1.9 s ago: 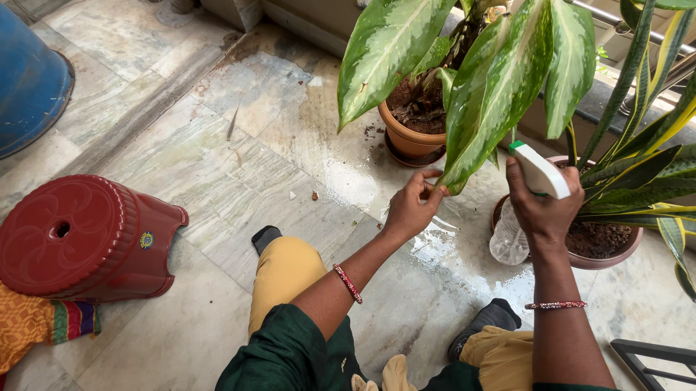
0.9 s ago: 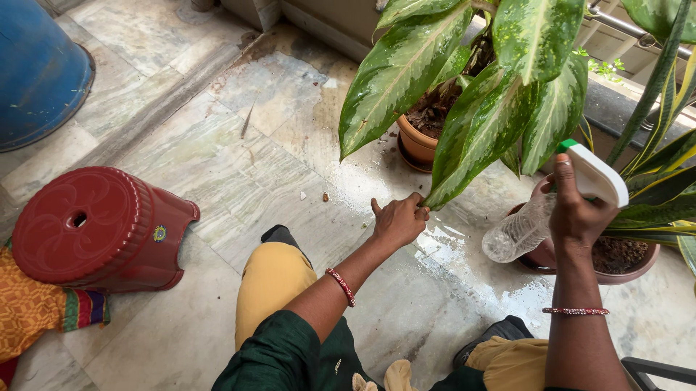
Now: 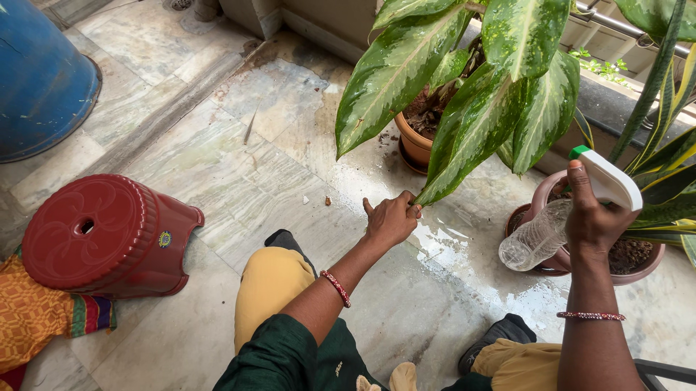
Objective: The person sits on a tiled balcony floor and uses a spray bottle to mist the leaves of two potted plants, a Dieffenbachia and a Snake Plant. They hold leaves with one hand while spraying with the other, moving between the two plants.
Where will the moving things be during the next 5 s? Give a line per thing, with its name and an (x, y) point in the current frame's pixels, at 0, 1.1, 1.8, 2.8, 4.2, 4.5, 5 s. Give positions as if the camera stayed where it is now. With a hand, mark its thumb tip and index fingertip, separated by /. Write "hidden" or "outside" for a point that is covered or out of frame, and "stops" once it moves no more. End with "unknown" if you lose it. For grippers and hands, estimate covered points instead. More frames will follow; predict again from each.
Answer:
clear spray bottle with white and green trigger head: (561, 215) (557, 214) (553, 211) (535, 215) (567, 209) stops
left hand: (416, 206)/(414, 208) (424, 208)/(421, 212) (426, 212)/(424, 216) stops
right hand: (576, 167)/(581, 162) (572, 167)/(581, 162) (570, 160)/(577, 153) (528, 170)/(543, 167) (599, 161)/(605, 152) (593, 163)/(596, 158) (589, 164)/(592, 157)

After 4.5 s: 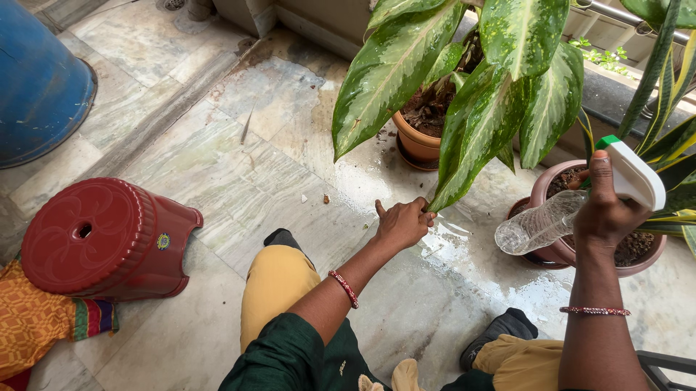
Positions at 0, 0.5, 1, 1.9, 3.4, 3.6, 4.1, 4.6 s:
clear spray bottle with white and green trigger head: (571, 206) (568, 207) (569, 207) (553, 210) (572, 208) (576, 215) (637, 253) outside
left hand: (429, 213)/(426, 213) (431, 213)/(426, 216) (430, 213)/(426, 214) (429, 214)/(428, 215) (432, 216)/(428, 217) (433, 216)/(429, 216) (415, 178)/(419, 184) (478, 240)/(470, 242)
right hand: (599, 159)/(602, 153) (594, 160)/(597, 153) (593, 160)/(599, 150) (565, 154)/(569, 152) (599, 152)/(606, 145) (595, 159)/(602, 157) (687, 196)/(686, 189) outside

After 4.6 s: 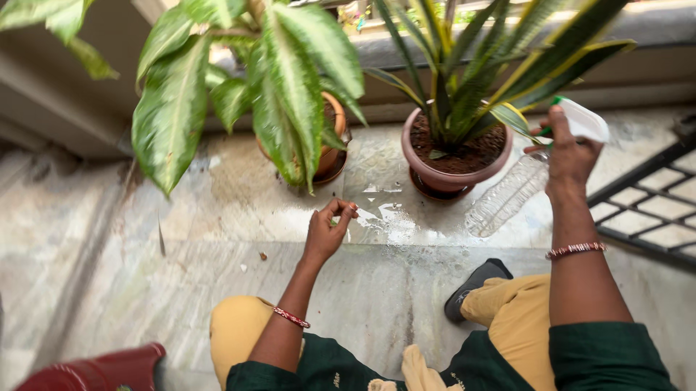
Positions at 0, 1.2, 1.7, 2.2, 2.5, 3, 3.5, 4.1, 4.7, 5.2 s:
clear spray bottle with white and green trigger head: (531, 172) (559, 189) (559, 190) (500, 172) (508, 183) (507, 193) (496, 195) (493, 181) (535, 182) (529, 197)
left hand: (353, 206)/(354, 211) (575, 113)/(577, 92) (472, 112)/(457, 80) (434, 128)/(451, 105) (418, 121)/(439, 105) (423, 124)/(444, 109) (419, 120)/(445, 107) (408, 115)/(440, 110) stops
right hand: (555, 108)/(553, 105) (608, 141)/(589, 137) (574, 145)/(565, 135) (478, 145)/(489, 145) (496, 142)/(497, 144) (509, 134)/(498, 145) (513, 136)/(496, 151) (502, 140)/(487, 153) (563, 123)/(535, 134) (540, 129)/(521, 157)

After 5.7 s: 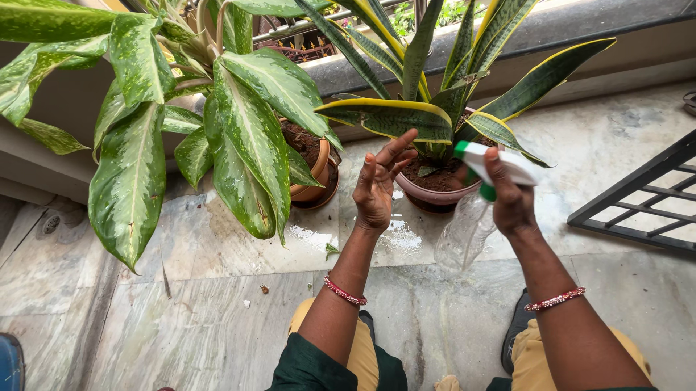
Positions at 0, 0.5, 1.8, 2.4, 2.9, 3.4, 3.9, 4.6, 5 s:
clear spray bottle with white and green trigger head: (478, 204) (490, 203) (466, 196) (499, 206) (499, 209) (495, 215) (534, 205) (431, 208) (430, 204)
left hand: (365, 156)/(408, 135) (374, 162)/(426, 149) (381, 162)/(429, 145) (376, 162)/(423, 144) (401, 159)/(434, 137) (455, 126)/(411, 80) (467, 174)/(461, 171) (383, 253)/(388, 223) (383, 255)/(386, 222)
right hand: (491, 153)/(468, 162) (488, 147)/(478, 160) (467, 158)/(457, 176) (495, 142)/(488, 164) (515, 132)/(495, 153) (506, 171)/(499, 160) (530, 155)/(524, 154) (441, 224)/(458, 205) (432, 214)/(440, 191)

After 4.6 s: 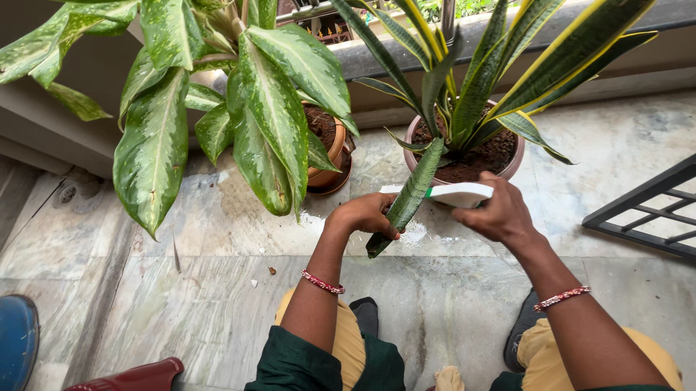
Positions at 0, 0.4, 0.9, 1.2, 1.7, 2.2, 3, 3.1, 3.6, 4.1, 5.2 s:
clear spray bottle with white and green trigger head: (448, 198) (448, 193) (511, 197) (520, 199) (533, 203) (526, 210) (509, 205) (499, 204) (464, 198) (497, 201) (613, 192)
left hand: (397, 240)/(403, 211) (397, 242)/(401, 210) (393, 237)/(401, 211) (425, 194)/(414, 157) (464, 95)/(412, 52) (483, 53)/(426, 3) (371, 151)/(372, 134) (369, 151)/(373, 135) (371, 162)/(385, 145) (398, 176)/(405, 154) (459, 146)/(450, 138)
right hand: (458, 215)/(475, 197) (450, 203)/(459, 181) (494, 184)/(503, 179) (500, 173)/(506, 156) (515, 180)/(522, 161) (500, 191)/(506, 170) (489, 187)/(483, 173) (478, 191)/(473, 178) (446, 189)/(450, 173) (485, 174)/(484, 176) (598, 156)/(605, 152)

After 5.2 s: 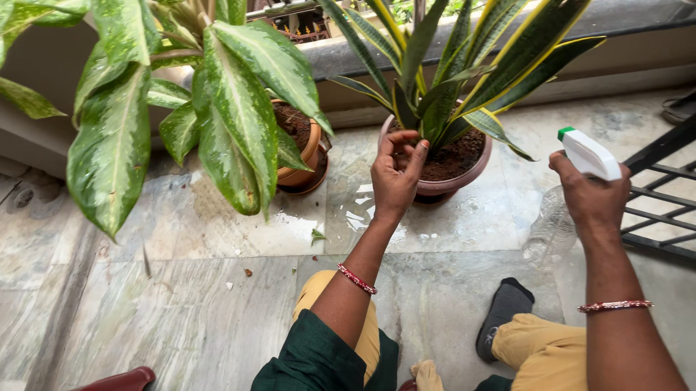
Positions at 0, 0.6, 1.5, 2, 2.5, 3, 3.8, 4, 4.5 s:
clear spray bottle with white and green trigger head: (568, 193) (576, 184) (519, 222) (526, 201) (536, 187) (549, 186) (511, 182) (502, 181) (545, 202)
left hand: (424, 148)/(416, 140) (520, 146)/(507, 143) (437, 179)/(436, 166) (441, 180)/(436, 165) (439, 175)/(439, 163) (505, 138)/(510, 114) (425, 143)/(440, 124) (427, 145)/(444, 125) (417, 146)/(439, 131)
right hand: (554, 159)/(561, 155) (580, 138)/(582, 133) (483, 169)/(492, 182) (516, 141)/(523, 152) (515, 139)/(524, 140) (540, 137)/(546, 135) (483, 151)/(506, 166) (473, 151)/(491, 151) (520, 163)/(528, 164)

